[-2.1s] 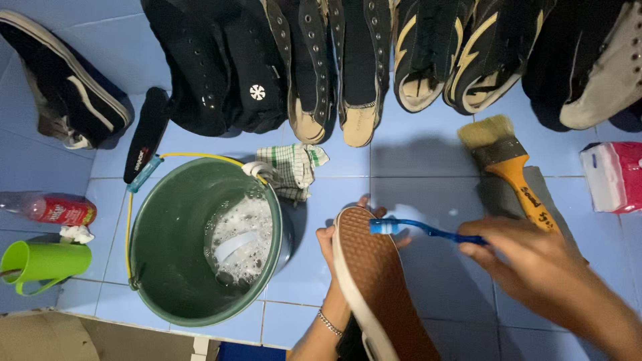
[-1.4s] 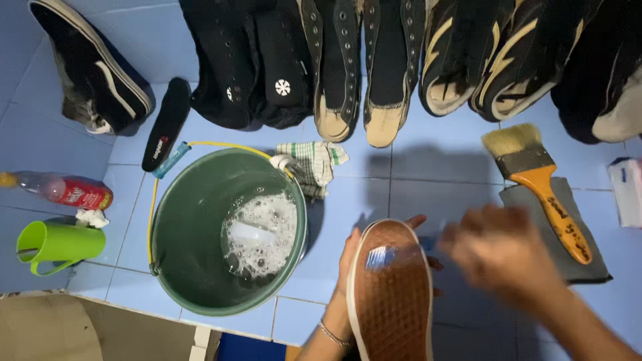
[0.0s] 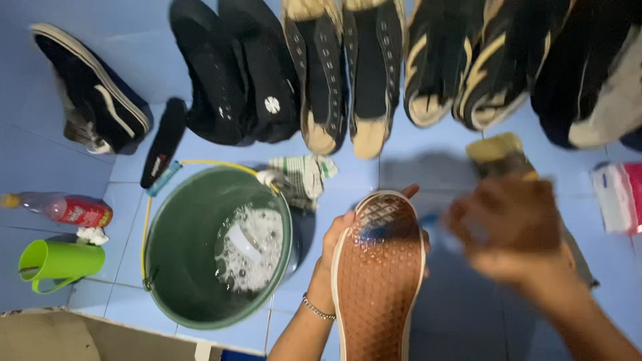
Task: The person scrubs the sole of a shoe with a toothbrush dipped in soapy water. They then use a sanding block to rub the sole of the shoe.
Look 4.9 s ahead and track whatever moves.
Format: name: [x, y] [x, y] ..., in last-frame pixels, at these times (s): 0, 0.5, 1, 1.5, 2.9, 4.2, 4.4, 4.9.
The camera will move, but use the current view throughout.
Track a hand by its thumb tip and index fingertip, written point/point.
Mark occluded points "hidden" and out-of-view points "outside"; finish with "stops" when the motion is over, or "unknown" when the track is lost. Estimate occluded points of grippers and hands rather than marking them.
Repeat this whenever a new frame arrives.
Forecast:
sneaker with brown waffle sole: [379, 283] [380, 265] [374, 270] [369, 265] [372, 261] [378, 270] [375, 270] [375, 262]
blue toothbrush: [413, 224] [422, 222] [418, 236] [417, 194] [429, 240] [443, 206] [439, 217] [426, 217]
left hand: [352, 217]/[421, 192] [345, 229]/[387, 195] [344, 225]/[345, 217] [323, 210]/[364, 212] [324, 240]/[358, 207] [336, 258]/[362, 209] [334, 253]/[361, 209] [338, 234]/[366, 194]
right hand: [454, 211]/[466, 223] [455, 217]/[465, 224] [455, 233]/[458, 229] [458, 184]/[450, 198] [464, 224]/[471, 244] [465, 153]/[475, 170] [466, 173]/[473, 190] [447, 162]/[451, 185]

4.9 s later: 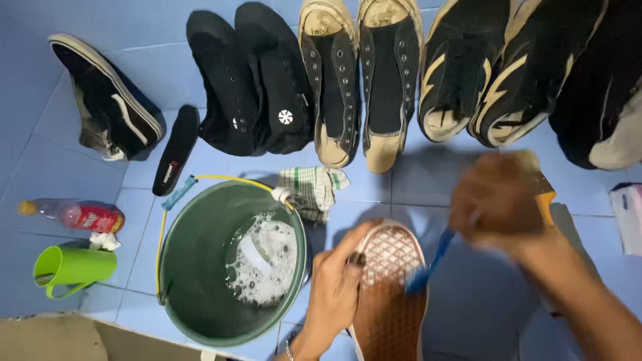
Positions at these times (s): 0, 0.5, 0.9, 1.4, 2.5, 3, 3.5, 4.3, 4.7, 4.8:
sneaker with brown waffle sole: [389, 301] [391, 301] [390, 306] [396, 317] [391, 318] [389, 321] [394, 321] [403, 299] [402, 294] [402, 293]
blue toothbrush: [439, 253] [408, 238] [387, 252] [445, 240] [428, 266] [450, 266] [453, 276] [462, 215] [466, 226] [469, 225]
left hand: [353, 273]/[379, 227] [344, 287]/[385, 239] [332, 297]/[378, 237] [348, 299]/[383, 242] [336, 299]/[377, 239] [335, 297]/[376, 236] [342, 291]/[383, 238] [384, 279]/[369, 227] [382, 271]/[379, 243] [377, 273]/[374, 242]
right hand: [461, 198]/[465, 221] [426, 189]/[439, 204] [401, 204]/[412, 222] [476, 194]/[486, 215] [481, 245]/[484, 258] [466, 245]/[473, 261] [505, 244]/[504, 244] [439, 257]/[428, 253] [450, 252]/[440, 247] [455, 250]/[442, 242]

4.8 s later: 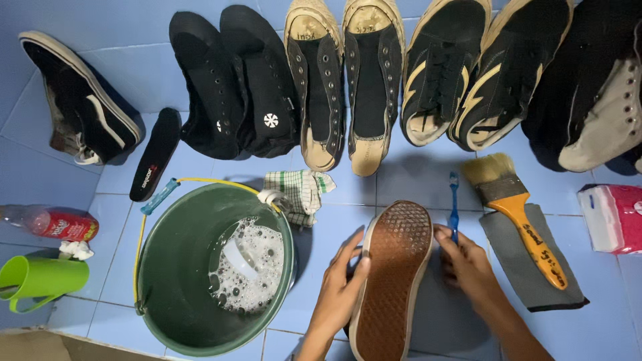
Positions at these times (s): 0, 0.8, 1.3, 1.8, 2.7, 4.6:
blue toothbrush: [454, 213] hidden hidden [215, 280] [238, 245] [395, 217]
left hand: [367, 262]/[363, 232] outside/[184, 314] [150, 360]/[184, 318] outside/[181, 320] [155, 359]/[184, 323] [345, 326]/[345, 290]
right hand: [441, 237]/[429, 231] [262, 245]/[265, 243] [264, 274]/[266, 282] [237, 271]/[239, 275] [270, 242]/[268, 251] [429, 215]/[424, 218]

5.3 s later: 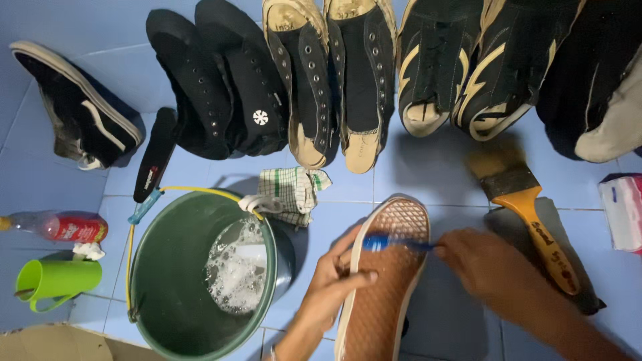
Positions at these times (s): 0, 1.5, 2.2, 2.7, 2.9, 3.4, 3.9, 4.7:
sneaker with brown waffle sole: [384, 284] [365, 285] [365, 287] [359, 298] [359, 303] [354, 299] [359, 288] [366, 285]
blue toothbrush: [416, 245] [405, 254] [381, 272] [373, 271] [372, 287] [392, 257] [401, 261] [391, 235]
left hand: [377, 278]/[363, 229] [355, 307]/[330, 246] [348, 308]/[328, 247] [349, 319]/[325, 257] [344, 327]/[323, 256] [336, 327]/[310, 253] [339, 316]/[311, 248] [350, 314]/[317, 241]
right hand: [437, 259]/[444, 260] [431, 261]/[434, 254] [416, 256]/[424, 258] [395, 260]/[403, 256] [396, 271]/[408, 263] [419, 269]/[424, 269] [428, 257]/[433, 256] [419, 221]/[424, 226]

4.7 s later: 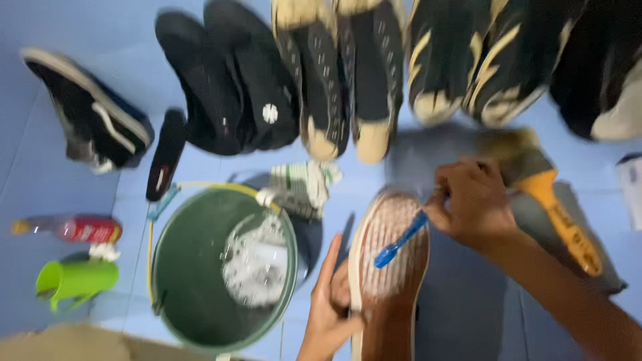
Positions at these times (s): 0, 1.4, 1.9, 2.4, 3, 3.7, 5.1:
sneaker with brown waffle sole: [389, 281] [388, 283] [380, 284] [378, 288] [384, 281] [377, 280] [370, 277]
blue toothbrush: [411, 231] [391, 224] [417, 238] [417, 271] [387, 228] [395, 221] [401, 263]
left hand: [376, 308]/[338, 238] [374, 322]/[336, 246] [365, 327]/[329, 247] [365, 320]/[329, 247] [368, 321]/[330, 240] [361, 321]/[323, 244] [356, 301]/[321, 237]
right hand: [439, 216]/[444, 221] [401, 197]/[397, 185] [434, 215]/[446, 219] [448, 226]/[457, 230] [400, 201]/[401, 197] [410, 205]/[411, 202] [430, 223]/[434, 226]

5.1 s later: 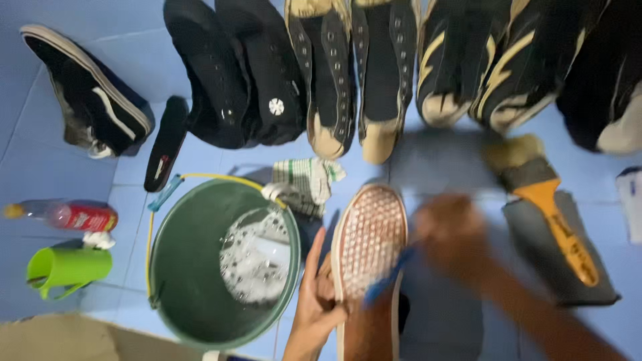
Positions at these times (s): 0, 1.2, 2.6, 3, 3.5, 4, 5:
sneaker with brown waffle sole: [370, 277] [358, 284] [367, 283] [370, 286] [371, 275] [368, 280] [376, 275]
blue toothbrush: [399, 264] [427, 227] [422, 239] [425, 262] [405, 230] [411, 232] [411, 278]
left hand: [356, 301]/[321, 235] [343, 317]/[312, 246] [355, 316]/[311, 245] [354, 307]/[318, 241] [358, 306]/[318, 239] [356, 312]/[313, 241] [361, 300]/[319, 234]
right hand: [429, 225]/[433, 229] [447, 217]/[449, 218] [443, 228]/[443, 231] [447, 233]/[450, 240] [432, 215]/[429, 220] [432, 225]/[431, 222] [441, 233]/[441, 236]

